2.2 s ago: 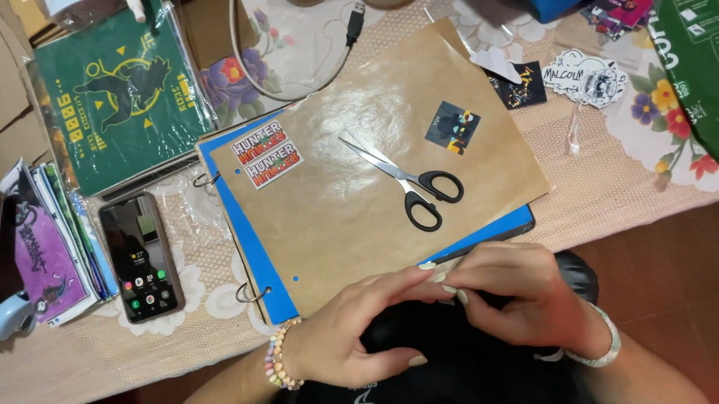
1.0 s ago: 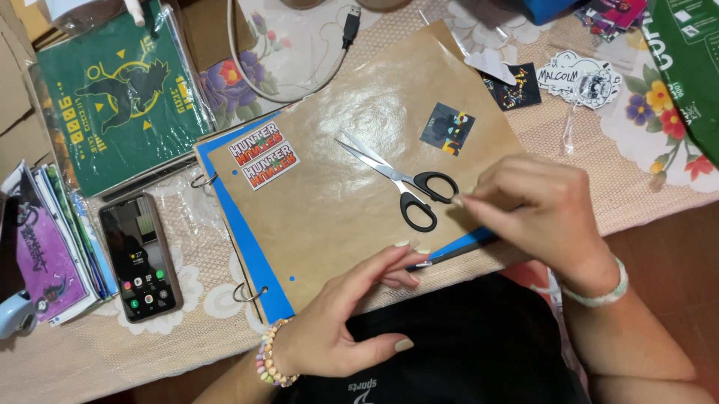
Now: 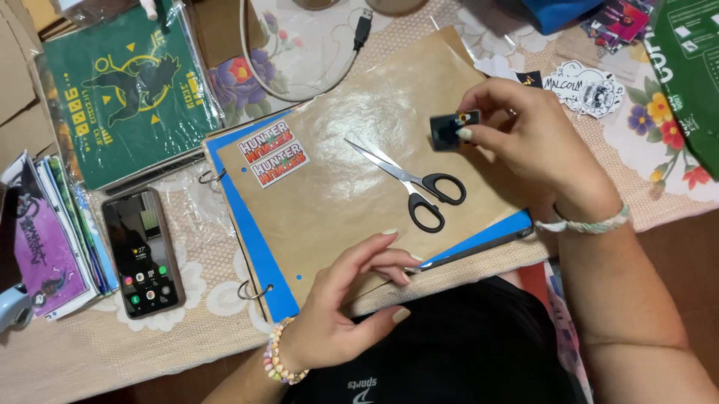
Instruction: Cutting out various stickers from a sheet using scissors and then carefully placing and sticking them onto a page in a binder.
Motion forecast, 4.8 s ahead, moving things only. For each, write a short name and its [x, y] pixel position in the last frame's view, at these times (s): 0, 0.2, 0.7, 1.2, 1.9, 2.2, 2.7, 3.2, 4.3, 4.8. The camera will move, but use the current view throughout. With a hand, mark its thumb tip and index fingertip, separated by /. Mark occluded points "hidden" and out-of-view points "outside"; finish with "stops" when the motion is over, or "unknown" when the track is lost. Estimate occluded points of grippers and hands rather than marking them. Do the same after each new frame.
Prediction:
dark cartoon character sticker: [454, 130] [449, 190] [421, 221] [426, 226] [429, 290] [423, 279] [376, 255] [319, 116] [306, 124] [308, 125]
left hand: [404, 311]/[394, 237] [388, 256]/[345, 195] [397, 236]/[339, 170] [400, 243]/[342, 174] [398, 275]/[376, 274] [392, 285]/[420, 275] [360, 262]/[240, 251] [322, 206]/[240, 110] [316, 197]/[277, 127] [317, 195]/[275, 127]
right hand: [465, 131]/[462, 116] [458, 181]/[443, 135] [475, 215]/[451, 193] [453, 228]/[451, 209] [472, 275]/[454, 286] [457, 284]/[443, 281] [399, 254]/[408, 247] [322, 112]/[319, 86] [325, 125]/[306, 73] [313, 112]/[320, 68]

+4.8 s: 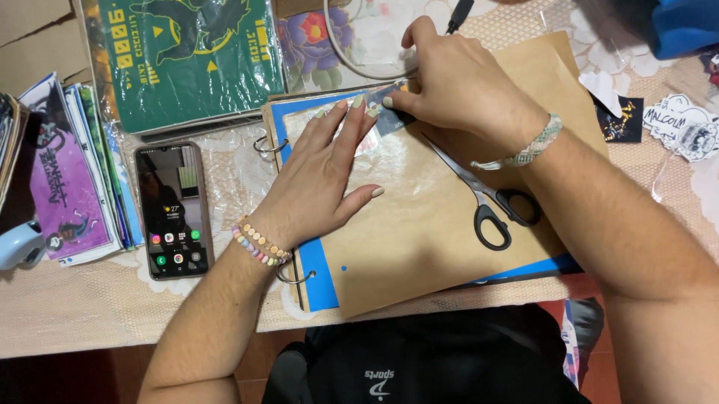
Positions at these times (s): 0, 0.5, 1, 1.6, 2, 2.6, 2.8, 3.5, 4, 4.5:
black-handled scissors: [477, 186] [477, 186] [477, 186] [477, 186] [477, 186] [477, 186] [477, 186] [480, 193] [520, 264] [670, 197]
left hand: [382, 188]/[361, 107] [382, 188]/[355, 102] [381, 188]/[355, 103] [381, 189]/[357, 105] [382, 189]/[353, 103] [381, 190]/[355, 104] [380, 189]/[355, 103] [377, 193]/[368, 102] [375, 197]/[382, 91] [377, 194]/[400, 97]
right hand: [392, 95]/[411, 45] [412, 115]/[397, 82] [420, 128]/[402, 87] [409, 129]/[391, 102] [401, 133]/[390, 108] [414, 133]/[396, 119] [390, 143]/[404, 132] [497, 241]/[497, 197] [530, 266]/[540, 246] [690, 209]/[686, 215]

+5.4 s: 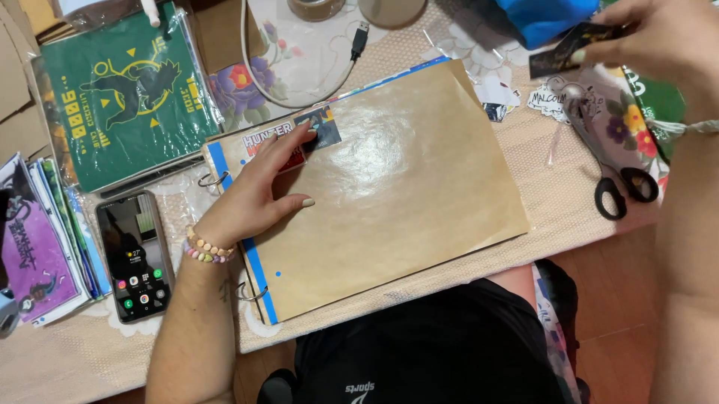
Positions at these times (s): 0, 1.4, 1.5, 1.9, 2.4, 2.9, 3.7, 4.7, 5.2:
black and gold square sticker: [562, 54] [357, 234] [358, 234] [358, 238] [363, 222] [356, 118] [348, 116] stops
left hand: [311, 200]/[308, 124] [332, 233]/[353, 236] [332, 232]/[353, 237] [340, 240]/[350, 240] [325, 239]/[332, 229] [343, 186]/[334, 139] [343, 182]/[342, 141] stops
right hand: [576, 57]/[583, 40] [395, 240]/[386, 234] [392, 240]/[388, 237] [395, 236]/[383, 237] [404, 209]/[395, 204] [362, 98]/[362, 79] [358, 98]/[356, 80] [360, 104]/[364, 79] [366, 116]/[362, 92]

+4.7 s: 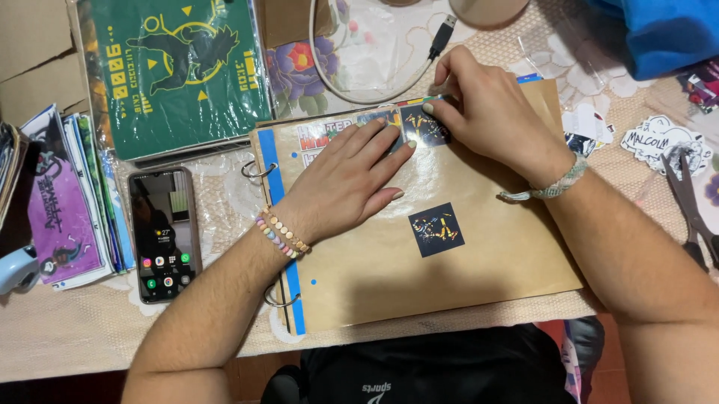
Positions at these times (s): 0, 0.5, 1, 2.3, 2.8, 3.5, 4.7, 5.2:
black-handled scissors: [692, 217] [692, 217] [692, 217] [692, 217] [692, 217] [692, 217] [695, 199] [662, 203]
black and gold square sticker: [425, 125] [427, 127] [451, 134] [451, 134] [451, 134] [451, 134] hidden hidden
roll of clear tape: [489, 11] [489, 11] [489, 11] [613, 167] [528, 314] [479, 309] [440, 334] [400, 326]
left hand: [401, 193]/[410, 149] [401, 193]/[409, 150] [424, 207]/[436, 128] [457, 213]/[500, 195] [486, 322]/[563, 295] [480, 283]/[488, 269] [412, 240]/[545, 219] [440, 214]/[412, 226]
right hand: [434, 109]/[446, 83] [437, 124]/[439, 97] unknown

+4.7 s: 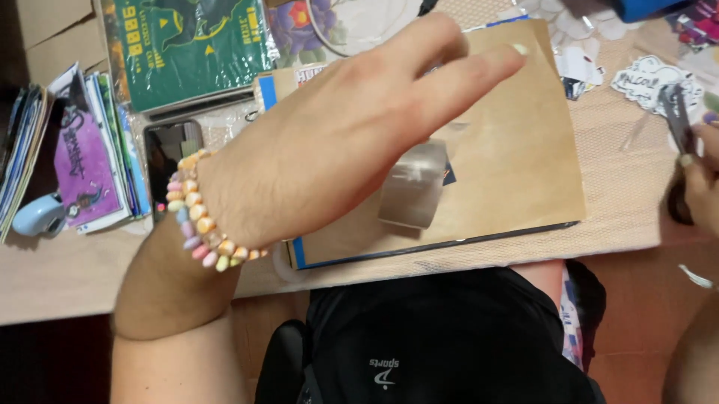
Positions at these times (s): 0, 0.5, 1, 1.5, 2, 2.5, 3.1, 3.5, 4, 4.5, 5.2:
black-handled scissors: [685, 144] [648, 140] [597, 134] [520, 127] [526, 113] [532, 115] [536, 118] [543, 116] [537, 106] [587, 142] [535, 125]
roll of clear tape: [412, 186] [381, 190] [394, 188] [391, 177] [393, 176] [395, 174] [394, 173] [395, 166] [395, 166] [401, 153] [400, 148]
left hand: [390, 116]/[500, 71] [413, 87]/[390, 104] [408, 96]/[382, 110] [401, 103]/[393, 99] [431, 76]/[426, 90] [429, 77]/[432, 86] [450, 68]/[450, 77] [491, 100]/[512, 52] [447, 99]/[465, 18] [456, 89]/[426, 62] [449, 78]/[439, 78]

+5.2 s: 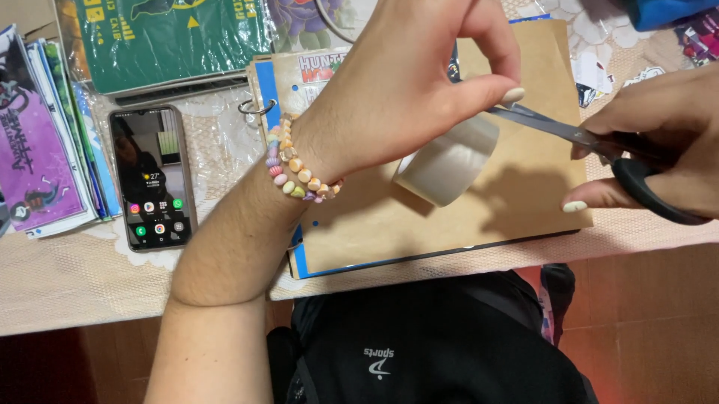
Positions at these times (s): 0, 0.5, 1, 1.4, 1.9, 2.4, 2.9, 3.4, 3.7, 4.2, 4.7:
black-handled scissors: [590, 140] [587, 135] [649, 143] [583, 151] [578, 147] [579, 142] [582, 136] [589, 161] [561, 148] [560, 142] [634, 117]
roll of clear tape: [447, 160] [449, 160] [452, 153] [450, 154] [450, 153] [453, 147] [457, 143] [463, 144] [462, 141] [471, 127] [471, 127]
left hand: [513, 85]/[505, 85] [482, 112]/[533, 6] [491, 97]/[488, 64] [493, 85]/[488, 86] [493, 85]/[488, 89] [490, 110]/[526, 15] [471, 105]/[517, 32] [490, 92]/[519, 46] [489, 90]/[519, 45] [507, 69]/[516, 25] [481, 145]/outside
right hand: [566, 207]/[573, 153] [563, 187]/[584, 141] [615, 206]/[647, 149] [548, 210]/[582, 168] [545, 206]/[571, 166] [555, 193]/[578, 157] [565, 170]/[596, 138] [561, 215]/[596, 178] [536, 193]/[570, 162] [538, 188]/[564, 155] [575, 168]/[613, 127]

